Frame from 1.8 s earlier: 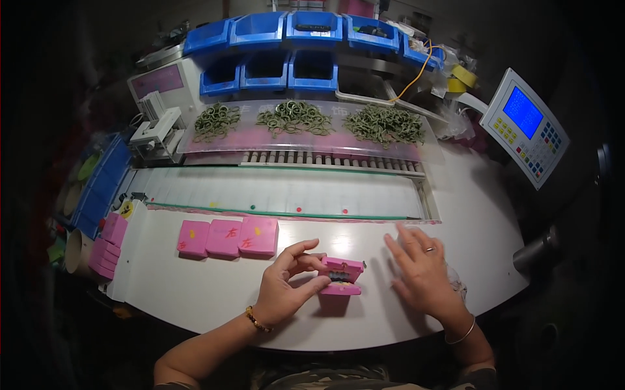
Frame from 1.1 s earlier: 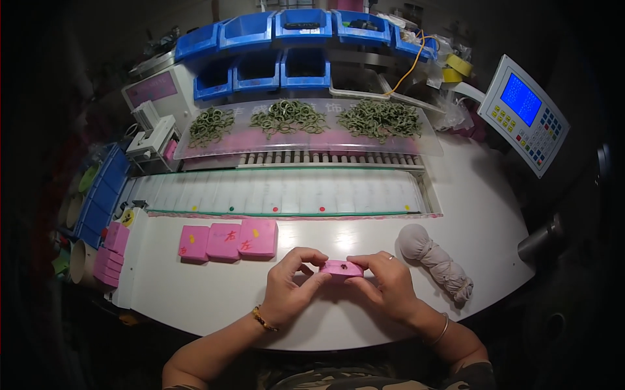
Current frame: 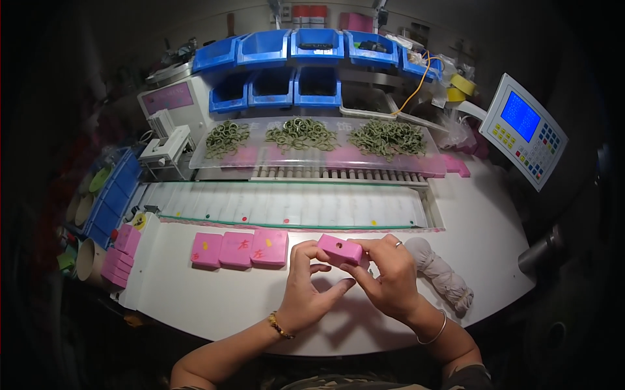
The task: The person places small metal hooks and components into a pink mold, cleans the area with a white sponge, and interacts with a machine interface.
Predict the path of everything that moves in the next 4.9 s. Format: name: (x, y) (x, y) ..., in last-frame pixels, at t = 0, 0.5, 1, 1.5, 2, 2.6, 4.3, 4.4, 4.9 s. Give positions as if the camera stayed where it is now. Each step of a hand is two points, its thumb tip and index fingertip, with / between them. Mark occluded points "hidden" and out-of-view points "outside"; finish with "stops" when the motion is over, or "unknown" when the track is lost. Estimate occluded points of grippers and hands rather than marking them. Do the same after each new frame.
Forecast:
pink rubber mold: (341, 251) (368, 259) (370, 276) (369, 282) (249, 194) (188, 186) stops
pink rubber mold: (270, 248) (270, 248) (270, 248) (270, 248) (270, 248) (268, 249) (356, 283) (347, 285) (347, 290)
left hand: (349, 284)/(326, 255) (343, 272)/(340, 256) (344, 289)/(351, 283) (345, 296)/(345, 285) (256, 203)/(239, 195) (259, 265)/(253, 227) (349, 294)/(354, 276) (338, 283)/(348, 274) (340, 285)/(350, 278)
right hand: (346, 267)/(353, 248) (356, 278)/(356, 244) (370, 290)/(376, 278) (364, 300)/(370, 263) (421, 255)/(431, 226) (477, 215)/(487, 200) (473, 207)/(481, 194) (405, 273)/(409, 257) (356, 296)/(351, 285)

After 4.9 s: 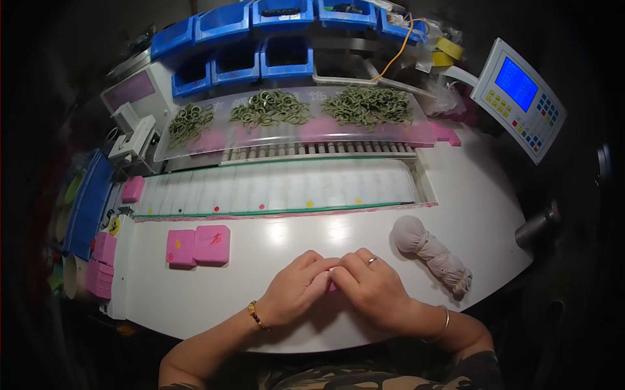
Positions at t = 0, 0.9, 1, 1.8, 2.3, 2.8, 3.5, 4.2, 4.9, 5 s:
small green cluster of hook-like rings: hidden hidden hidden (325, 279) (362, 215) (335, 238) (321, 246) (324, 243) (336, 237) (335, 239)
left hand: (325, 275)/(336, 265) (314, 259)/(324, 252) (313, 257)/(324, 252) (307, 244)/(321, 246) (318, 256)/(328, 248) (327, 229)/(331, 227) (326, 248)/(322, 245) (322, 244)/(323, 237) (319, 234)/(320, 220) (320, 236)/(321, 221)
right hand: (343, 286)/(337, 275) (332, 275)/(329, 257) (331, 273)/(325, 254) (337, 292)/(332, 283) (376, 205)/(381, 196) (342, 224)/(343, 221) (338, 245)/(339, 240) (335, 242)/(339, 240) (346, 227)/(348, 231) (343, 230)/(346, 233)

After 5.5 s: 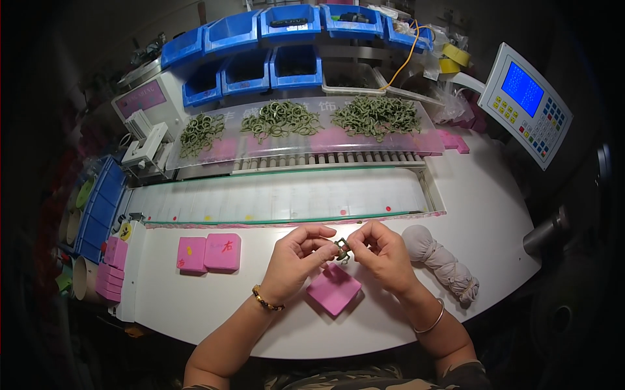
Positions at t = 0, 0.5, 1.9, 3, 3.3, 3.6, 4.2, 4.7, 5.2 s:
pink rubber mold: (334, 290) (334, 290) (334, 290) (327, 285) (328, 283) (326, 285) (322, 277) (322, 290) (322, 277)
white tied cloth sponge: (441, 263) (441, 263) (441, 263) (441, 263) (441, 263) (432, 263) (375, 308) (372, 272) (422, 270)
left hand: (332, 248)/(331, 232) (329, 245)/(330, 230) (326, 238)/(323, 237) (317, 280)/(310, 254) (328, 325)/(317, 259) (328, 326)/(312, 254) (329, 328)/(306, 251) (329, 325)/(297, 244) (313, 281)/(298, 250)
right hand: (351, 243)/(353, 245) (353, 239)/(354, 244) (399, 147)/(389, 146) (355, 320)/(348, 310) (355, 323)/(346, 310) (430, 267)/(431, 232) (379, 309)/(348, 294) (377, 269)/(348, 248) (349, 293)/(341, 246)

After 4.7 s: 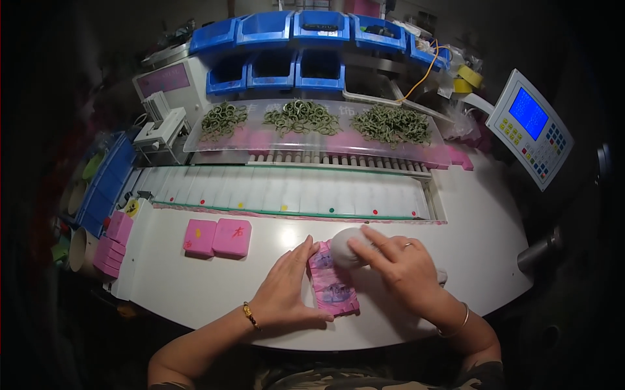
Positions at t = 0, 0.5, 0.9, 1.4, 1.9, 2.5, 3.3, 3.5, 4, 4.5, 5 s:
pink rubber mold: (331, 279) (335, 264) (334, 263) (326, 249) (214, 175) (180, 173) stops
pink rubber mold: (231, 238) (231, 238) (231, 238) (231, 238) (231, 238) (238, 241) (336, 277) (333, 279) (328, 289) (332, 282) (344, 293)
white tied cloth sponge: (383, 260) (430, 262) stops
small green cluster of hook-like rings: hidden hidden hidden hidden hidden hidden hidden (328, 269) (326, 278) (329, 289) (358, 225)
left hand: (329, 319)/(307, 236) (320, 272)/(308, 242) (318, 279)/(310, 251) (333, 269)/(315, 243) (224, 185)/(208, 174) (233, 261)/(229, 220) (328, 276)/(335, 263) (315, 252)/(323, 254) (319, 259)/(327, 258) (318, 249)/(326, 249) (347, 281)/(347, 264)
right hand: (380, 267)/(356, 243) (352, 287)/(350, 241) (343, 276)/(346, 255) (333, 254)/(336, 247) (369, 274)/(368, 261) (366, 283)/(363, 271) (345, 296)/(340, 288) (344, 309)/(350, 307) (340, 280)/(329, 256) (338, 291)/(334, 281) (375, 218)/(364, 216)

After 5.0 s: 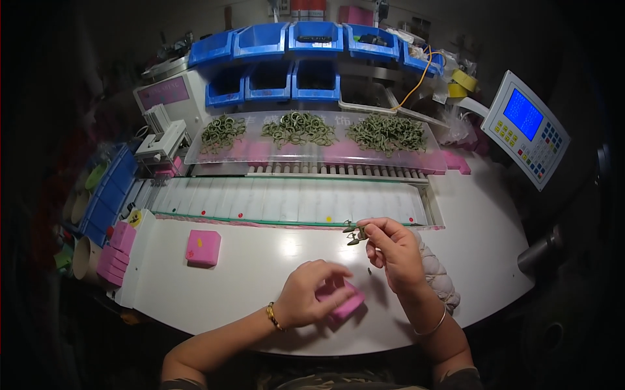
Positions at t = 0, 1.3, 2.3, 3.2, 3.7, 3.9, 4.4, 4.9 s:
pink rubber mold: (342, 299) (334, 308) (334, 308) (334, 308) (334, 308) (340, 306) (331, 295) (323, 300)
small green cluster of hook-like rings: (354, 233) (326, 248) (349, 237) (396, 224) hidden hidden hidden hidden
left hand: (345, 288)/(344, 272) (337, 255)/(337, 245) (339, 258)/(331, 220) (329, 253)/(327, 233) (338, 259)/(332, 244) (348, 310)/(338, 280) (332, 284)/(328, 280) (311, 271)/(314, 265)
right hand: (371, 226)/(360, 224) (356, 244)/(363, 263) (361, 242)/(361, 244) (407, 216)/(408, 215) (438, 184)/(436, 173) (407, 265)/(407, 250) (352, 318)/(344, 291) (351, 339)/(339, 326)

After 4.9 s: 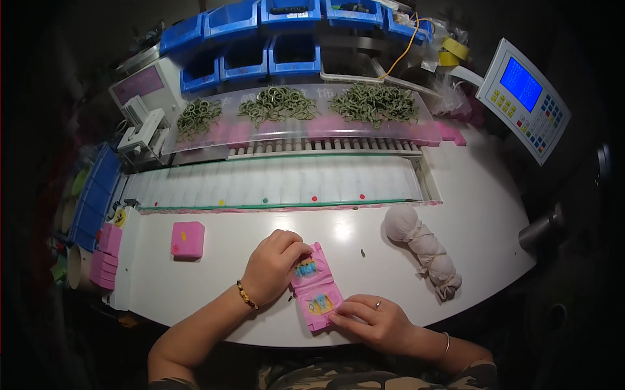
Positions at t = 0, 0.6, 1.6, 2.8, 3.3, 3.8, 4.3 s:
pink rubber mold: (315, 287) (316, 286) (317, 279) (324, 272) (327, 272) (325, 267) (318, 243)
white tied cloth sponge: (426, 249) (426, 249) (361, 275) (428, 250) stops
left hand: (302, 255)/(305, 250) (317, 327)/(298, 251) (323, 316)/(294, 236) (313, 282)/(303, 256) (311, 280)/(305, 262) (311, 283)/(300, 265) (327, 266)/(303, 242)
right hand: (349, 326)/(335, 314) (354, 327)/(340, 315) (365, 287)/(331, 267) (339, 280)/(339, 260) (341, 280)/(339, 262) (336, 278)/(337, 256) (324, 249)/(330, 237)

